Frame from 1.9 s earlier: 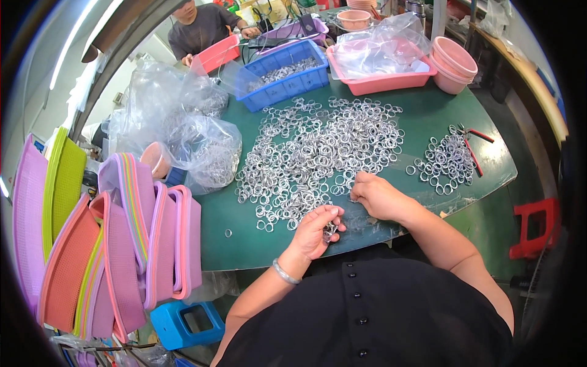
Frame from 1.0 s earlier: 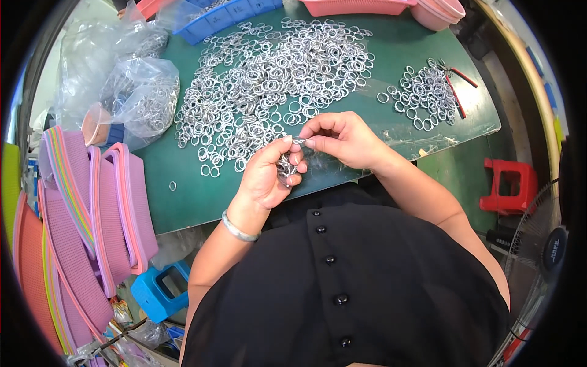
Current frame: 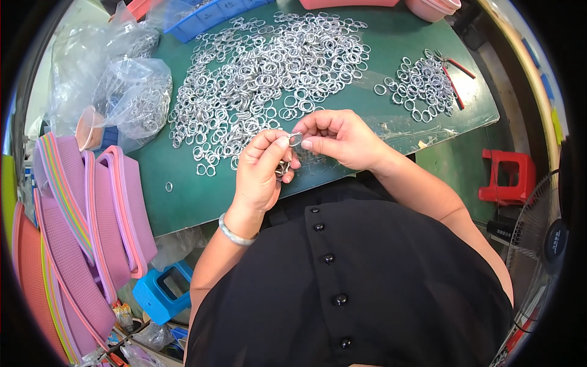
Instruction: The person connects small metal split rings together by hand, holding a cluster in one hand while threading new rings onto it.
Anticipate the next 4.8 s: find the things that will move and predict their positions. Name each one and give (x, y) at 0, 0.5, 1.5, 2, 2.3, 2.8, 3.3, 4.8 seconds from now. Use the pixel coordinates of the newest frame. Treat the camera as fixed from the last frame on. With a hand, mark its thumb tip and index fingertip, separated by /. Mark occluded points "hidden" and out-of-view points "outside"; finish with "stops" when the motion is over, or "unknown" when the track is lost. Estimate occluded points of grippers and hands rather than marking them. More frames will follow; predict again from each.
bunch of metal rings: (282, 169) (281, 172) (277, 158) (278, 165) (271, 158) (193, 129) hidden hidden
metal split ring: (294, 139) (294, 138) (297, 139) (281, 135) hidden hidden hidden hidden
left hand: (283, 139)/(288, 140) (278, 140)/(287, 144) (298, 150)/(295, 149) (276, 138)/(284, 137) (263, 142)/(278, 137) (181, 102)/(193, 97) (110, 87)/(110, 85) (284, 153)/(280, 136)
right hand: (304, 140)/(300, 138) (309, 141)/(303, 134) (309, 146)/(302, 140) (313, 135)/(306, 129) (319, 124)/(311, 118) (302, 117)/(297, 117) (297, 112)/(295, 110) (290, 153)/(284, 149)

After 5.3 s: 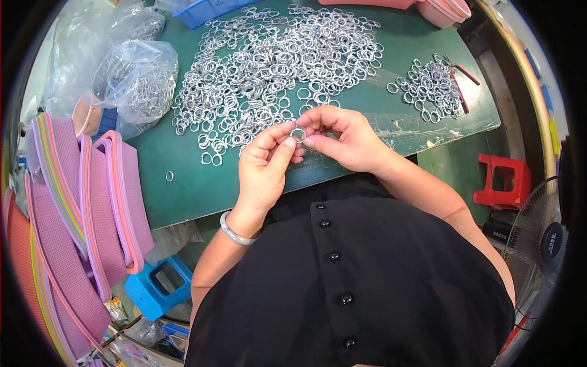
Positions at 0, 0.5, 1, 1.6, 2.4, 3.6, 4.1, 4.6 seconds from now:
metal split ring: (297, 135) (300, 136) (303, 138) (309, 141) hidden hidden hidden hidden
metal split ring: hidden hidden hidden hidden (324, 114) (323, 125) (310, 131) (306, 133)
left hand: (291, 139)/(294, 125) (291, 143)/(287, 125) (294, 143)/(295, 136) (302, 148)/(300, 137) (299, 143)/(297, 136) (304, 144)/(304, 139) (304, 140)/(307, 134) (298, 133)/(305, 130)
right hand: (308, 138)/(300, 127) (311, 137)/(304, 132) (314, 138)/(305, 133) (320, 140)/(311, 133) (339, 120)/(334, 113) (336, 115)/(326, 125) (325, 130)/(314, 129) (325, 136)/(315, 124)

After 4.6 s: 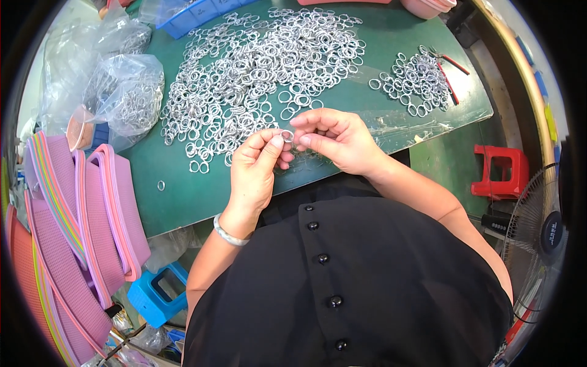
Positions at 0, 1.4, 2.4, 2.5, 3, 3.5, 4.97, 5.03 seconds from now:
small bunch of metal rings: hidden hidden hidden hidden hidden (272, 155) (272, 167) (273, 167)
metal split ring: hidden (298, 132) (294, 134) (293, 134) (288, 141) hidden hidden hidden
left hand: (279, 138)/(286, 134) (286, 140)/(292, 135) (281, 135)/(289, 134) (280, 136)/(289, 134) (276, 139)/(283, 128) (266, 140)/(276, 135) (275, 146)/(283, 144) (275, 146)/(283, 144)
right hand: (305, 138)/(294, 128) (306, 134)/(299, 130) (305, 136)/(300, 130) (305, 138)/(299, 133) (307, 136)/(300, 130) (297, 117)/(294, 109) (316, 113)/(310, 105) (313, 111)/(308, 104)

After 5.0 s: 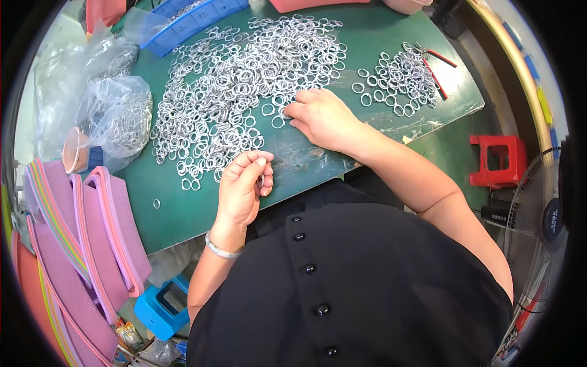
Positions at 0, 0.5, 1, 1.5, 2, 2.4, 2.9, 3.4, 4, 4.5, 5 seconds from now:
metal split ring: hidden (285, 122) (274, 140) (277, 146) (275, 149) (274, 152) (309, 121) hidden hidden hidden hidden
metal split ring: hidden hidden hidden hidden hidden hidden (286, 125) (286, 125) (280, 142) (275, 150) (275, 150)
left hand: (261, 160)/(269, 157) (265, 157)/(271, 155) (268, 147)/(272, 142) (269, 156)/(271, 143) (268, 157)/(265, 142) (260, 150)/(266, 150) (263, 153)/(270, 150) (263, 155)/(271, 152) (270, 154)/(276, 151) (272, 156)/(270, 152) unknown
right hand: (297, 121)/(291, 115) (294, 130)/(292, 123) (282, 146)/(270, 119) (288, 148)/(282, 143) (289, 149)/(284, 144) (285, 150)/(280, 147) (323, 116)/(320, 117) (307, 121)/(308, 112) (290, 142)/(290, 138) (288, 153)/(284, 143) unknown

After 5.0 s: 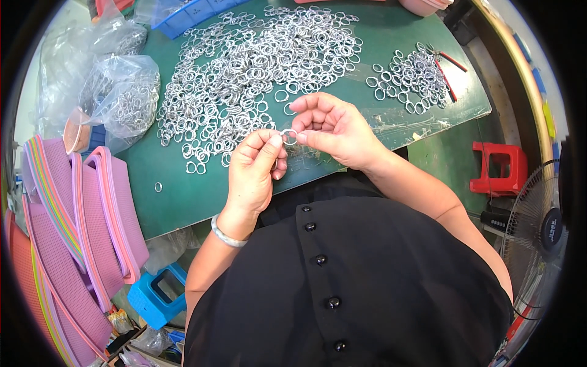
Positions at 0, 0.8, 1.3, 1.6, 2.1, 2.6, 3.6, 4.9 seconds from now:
metal split ring: (288, 135) (288, 135) (279, 147) hidden hidden hidden hidden hidden
metal split ring: hidden hidden (301, 104) (300, 106) (291, 125) (291, 130) (290, 138) hidden
metal split ring: (289, 108) (289, 108) (289, 108) (289, 108) (289, 108) (289, 108) (289, 108) (287, 133)

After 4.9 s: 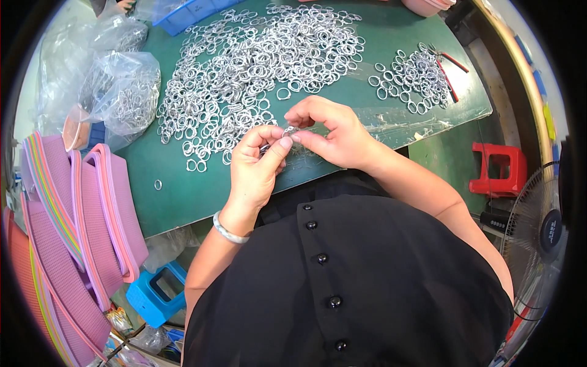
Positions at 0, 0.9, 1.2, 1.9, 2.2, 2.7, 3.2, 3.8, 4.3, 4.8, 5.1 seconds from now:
small bunch of metal rings: hidden (274, 163) (275, 161) (276, 156) (274, 157) (273, 160) (274, 160) (275, 160) (272, 156) (270, 152) (269, 157)
metal split ring: (289, 131) (289, 134) (290, 132) (281, 144) hidden hidden hidden hidden hidden hidden hidden
metal split ring: (283, 94) (283, 94) (283, 94) (283, 94) (285, 94) (284, 125) (286, 132) (289, 132) (290, 135) hidden hidden
metal split ring: hidden hidden hidden hidden hidden hidden hidden hidden hidden (296, 91) (297, 108)
left hand: (288, 139)/(283, 134) (278, 138)/(283, 141) (280, 139)/(284, 138) (272, 138)/(284, 132) (272, 139)/(283, 135) (275, 136)/(282, 132) (276, 134)/(283, 133) (276, 133)/(282, 135) (283, 139)/(282, 123) (265, 142)/(274, 132) (269, 135)/(279, 133)
right hand: (298, 134)/(294, 124) (304, 138)/(294, 121) (307, 136)/(295, 114) (297, 117)/(292, 111) (294, 96)/(291, 94) (293, 123)/(287, 127) (297, 132)/(291, 128) (301, 134)/(294, 113) (309, 129)/(297, 105) (312, 99)/(302, 94) (305, 113)/(302, 103)

